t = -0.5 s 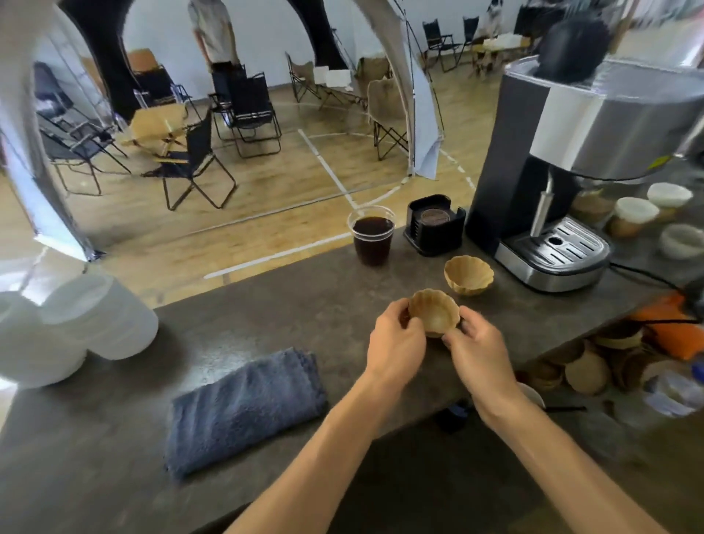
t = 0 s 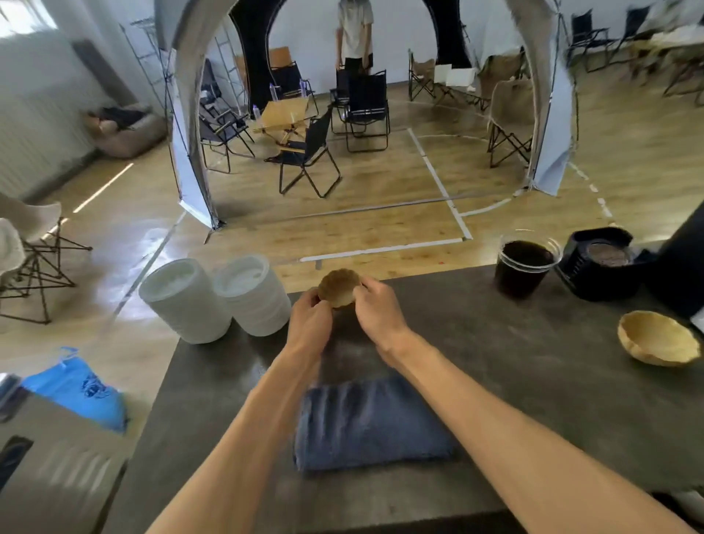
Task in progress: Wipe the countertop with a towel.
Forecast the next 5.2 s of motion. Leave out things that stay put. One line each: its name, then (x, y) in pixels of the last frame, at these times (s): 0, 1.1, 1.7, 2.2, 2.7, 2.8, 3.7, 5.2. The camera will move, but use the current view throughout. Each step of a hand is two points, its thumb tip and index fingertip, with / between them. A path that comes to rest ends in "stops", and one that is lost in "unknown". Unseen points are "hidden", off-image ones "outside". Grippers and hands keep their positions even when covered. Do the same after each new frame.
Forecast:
tan fluted wafer cup: (657, 339) (657, 339) (537, 321) (400, 279) stops
folded blue-gray towel: (374, 424) (374, 424) (374, 424) (374, 424) (374, 424) (374, 424) (358, 415) (376, 431)
left hand: (332, 316)/(343, 296) (560, 310)/(568, 316) (507, 346)/(520, 313) (389, 313)/(400, 280) (361, 337)/(366, 311) (340, 362)/(350, 345) (285, 391)/(297, 381) (328, 417)/(304, 426)
right hand: (359, 295)/(341, 291) outside/(702, 346) (577, 366)/(562, 314) (424, 309)/(402, 269) (423, 322)/(416, 309) (402, 357)/(392, 339) (405, 373)/(395, 348) (413, 424)/(432, 409)

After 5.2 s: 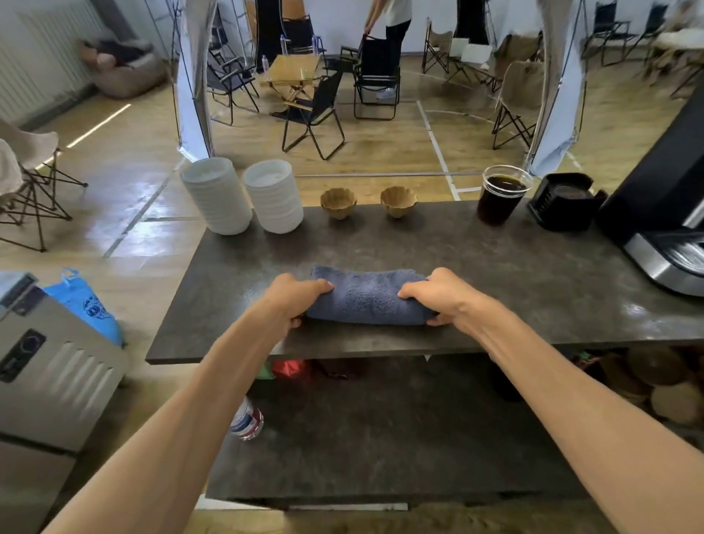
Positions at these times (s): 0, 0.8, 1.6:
folded blue-gray towel: (368, 296) (389, 442) (390, 443)
left hand: (333, 280)/(311, 292) (358, 444)/(352, 444) (381, 491)/(381, 454)
right hand: (398, 290)/(413, 288) (417, 433)/(434, 425) (412, 482)/(404, 432)

